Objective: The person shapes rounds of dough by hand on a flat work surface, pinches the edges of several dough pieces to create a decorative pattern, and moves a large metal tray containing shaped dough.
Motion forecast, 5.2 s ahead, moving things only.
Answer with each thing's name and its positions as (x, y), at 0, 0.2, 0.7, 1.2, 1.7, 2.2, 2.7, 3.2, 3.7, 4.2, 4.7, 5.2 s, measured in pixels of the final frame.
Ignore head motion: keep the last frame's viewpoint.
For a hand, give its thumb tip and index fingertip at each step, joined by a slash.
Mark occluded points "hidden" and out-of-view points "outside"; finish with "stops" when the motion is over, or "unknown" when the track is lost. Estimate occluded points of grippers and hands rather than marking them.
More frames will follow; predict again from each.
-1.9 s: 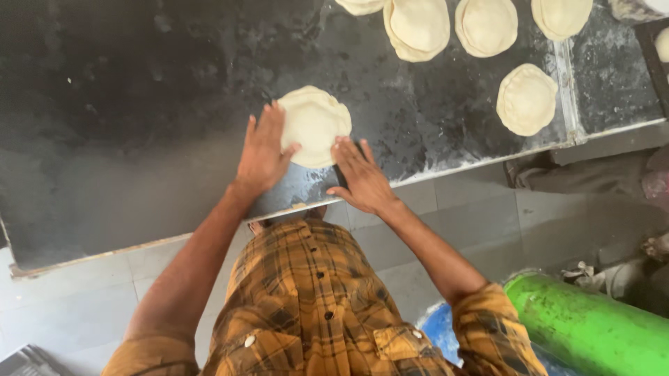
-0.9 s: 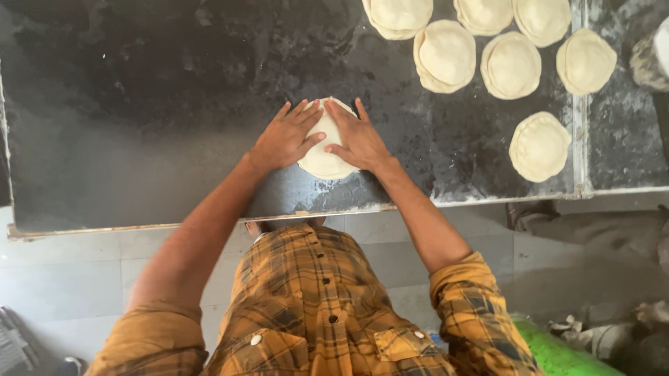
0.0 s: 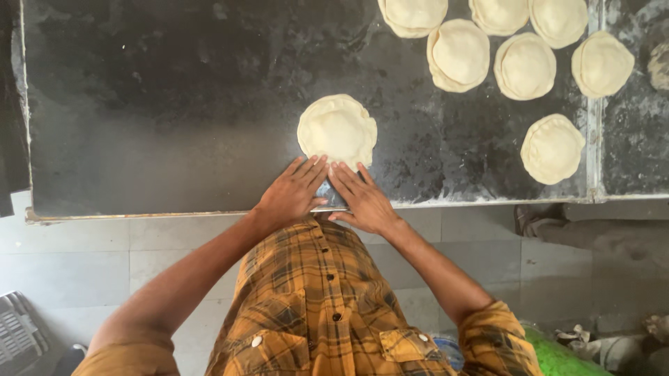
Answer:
round filled dough pastry: (337, 134) (337, 134) (337, 134) (333, 129) (325, 128) (346, 124) stops
left hand: (326, 204)/(325, 166) (326, 206)/(329, 169) (314, 181)/(310, 150) (318, 137)/(314, 115) (353, 113)/(359, 114) (273, 113)/(277, 102) (267, 131)/(262, 120) (270, 131)/(264, 122) (270, 133)/(264, 124) (272, 133)/(266, 125) (273, 133)/(268, 125) (276, 136)/(271, 129)
right hand: (328, 221)/(331, 170) (332, 217)/(338, 168) (344, 207)/(352, 162) (365, 126)/(370, 119) (363, 133)/(362, 129) (379, 132)/(386, 125) (387, 142)/(389, 131) (378, 155)/(373, 143) (378, 149)/(383, 144) (379, 155)/(386, 148) (373, 173)/(377, 155) (369, 169)/(372, 159)

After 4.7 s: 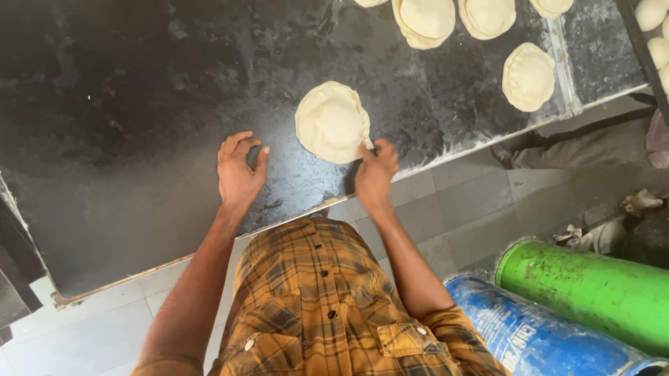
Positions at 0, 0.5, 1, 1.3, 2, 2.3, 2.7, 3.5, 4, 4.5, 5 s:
round filled dough pastry: (332, 122) (332, 122) (333, 119) (334, 120) (333, 119) (323, 125) (335, 134) (344, 122) (334, 108) stops
left hand: (265, 151)/(258, 145) (268, 153)/(261, 148) (268, 151)/(262, 146) (269, 151)/(264, 146) (268, 151)/(262, 147) (302, 115)/(286, 94) (341, 114)/(328, 102) (329, 127)/(298, 109) (264, 142)/(249, 132) (266, 138)/(255, 129) (269, 138)/(258, 129)
right hand: (368, 161)/(367, 143) (363, 158)/(363, 148) (360, 149)/(369, 143) (359, 164)/(359, 150) (350, 165)/(353, 154) (365, 153)/(370, 139) (350, 127)/(359, 121) (364, 85)/(367, 75) (369, 90)/(368, 81) (370, 96)/(373, 85) (378, 102)/(371, 93)

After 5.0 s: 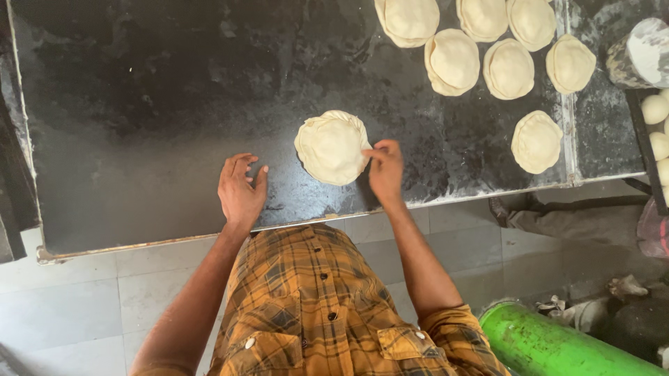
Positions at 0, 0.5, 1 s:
right hand: (374, 155)/(369, 146) (366, 171)/(362, 157) (361, 168)/(363, 157)

